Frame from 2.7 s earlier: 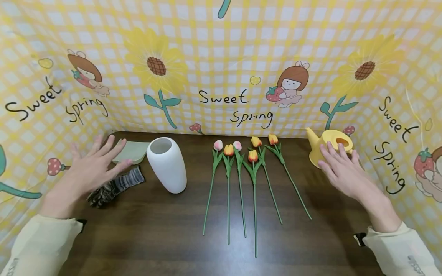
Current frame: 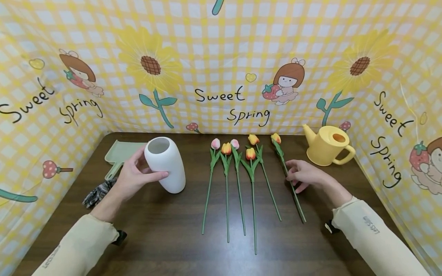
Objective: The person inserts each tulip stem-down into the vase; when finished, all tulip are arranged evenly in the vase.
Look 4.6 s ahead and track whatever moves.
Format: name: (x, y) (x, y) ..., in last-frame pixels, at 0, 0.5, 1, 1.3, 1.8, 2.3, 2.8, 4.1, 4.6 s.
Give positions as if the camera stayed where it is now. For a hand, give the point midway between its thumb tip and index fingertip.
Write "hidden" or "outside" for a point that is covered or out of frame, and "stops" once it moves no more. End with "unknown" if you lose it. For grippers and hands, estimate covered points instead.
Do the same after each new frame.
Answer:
yellow-orange tulip: (287, 170) (283, 166) (273, 155) (267, 154) (261, 142) (242, 120) (222, 103) (161, 117) (158, 120)
right hand: (278, 170) (275, 168) (263, 159) (257, 155) (251, 143) (234, 119) (207, 107) (154, 119) (149, 122)

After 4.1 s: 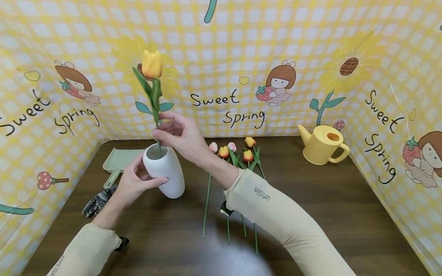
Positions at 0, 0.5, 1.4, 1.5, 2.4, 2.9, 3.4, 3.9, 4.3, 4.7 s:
yellow-orange tulip: (157, 123) (153, 126) (146, 145) stops
right hand: (149, 125) (145, 128) (143, 135) (143, 134) (204, 129) (258, 159) (258, 169) (253, 176) stops

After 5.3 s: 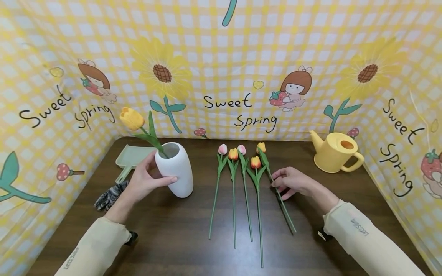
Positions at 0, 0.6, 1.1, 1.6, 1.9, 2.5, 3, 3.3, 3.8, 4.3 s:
yellow-orange tulip: (274, 182) (282, 170) (280, 164) (277, 164) (267, 156) (250, 129) (242, 117) (237, 120) (214, 120) (196, 118)
right hand: (264, 181) (269, 171) (271, 168) (266, 167) (256, 161) (236, 132) (226, 122) (217, 127) (197, 129) (182, 128)

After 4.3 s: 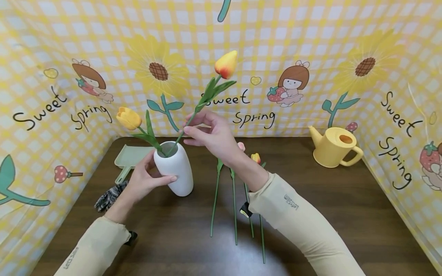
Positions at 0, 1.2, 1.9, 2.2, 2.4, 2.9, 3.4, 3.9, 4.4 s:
yellow-orange tulip: (193, 117) (174, 125) (165, 128) (166, 142) stops
yellow-orange tulip: (257, 162) (257, 162) (257, 162) (257, 162) (257, 162) (257, 162) (257, 162) (257, 162) (262, 204)
right hand: (179, 126) (166, 130) (159, 132) (160, 129) (170, 126) (196, 127) (236, 163) (255, 187) (253, 191)

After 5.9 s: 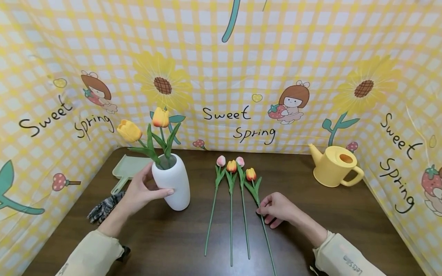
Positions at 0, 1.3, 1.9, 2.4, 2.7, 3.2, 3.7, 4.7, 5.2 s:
yellow-orange tulip: (262, 217) (270, 211) (276, 199) (284, 187) (288, 179) (295, 162) (310, 148) (285, 119) (274, 109)
right hand: (251, 210) (257, 205) (265, 197) (274, 188) (278, 183) (282, 173) (290, 155) (258, 130) (244, 120)

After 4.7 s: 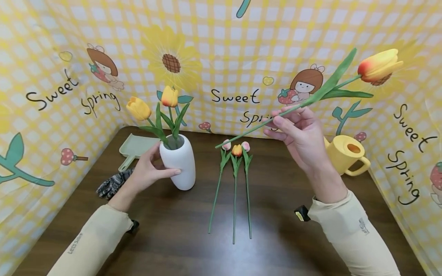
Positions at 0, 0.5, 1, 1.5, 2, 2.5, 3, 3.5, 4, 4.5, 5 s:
yellow-orange tulip: (300, 106) (290, 95) (239, 100) (202, 118) (180, 122) (171, 127) (169, 140) stops
right hand: (270, 116) (257, 105) (215, 111) (190, 126) (172, 130) (167, 135) (169, 132) (182, 128) (229, 148) (245, 175) (241, 179)

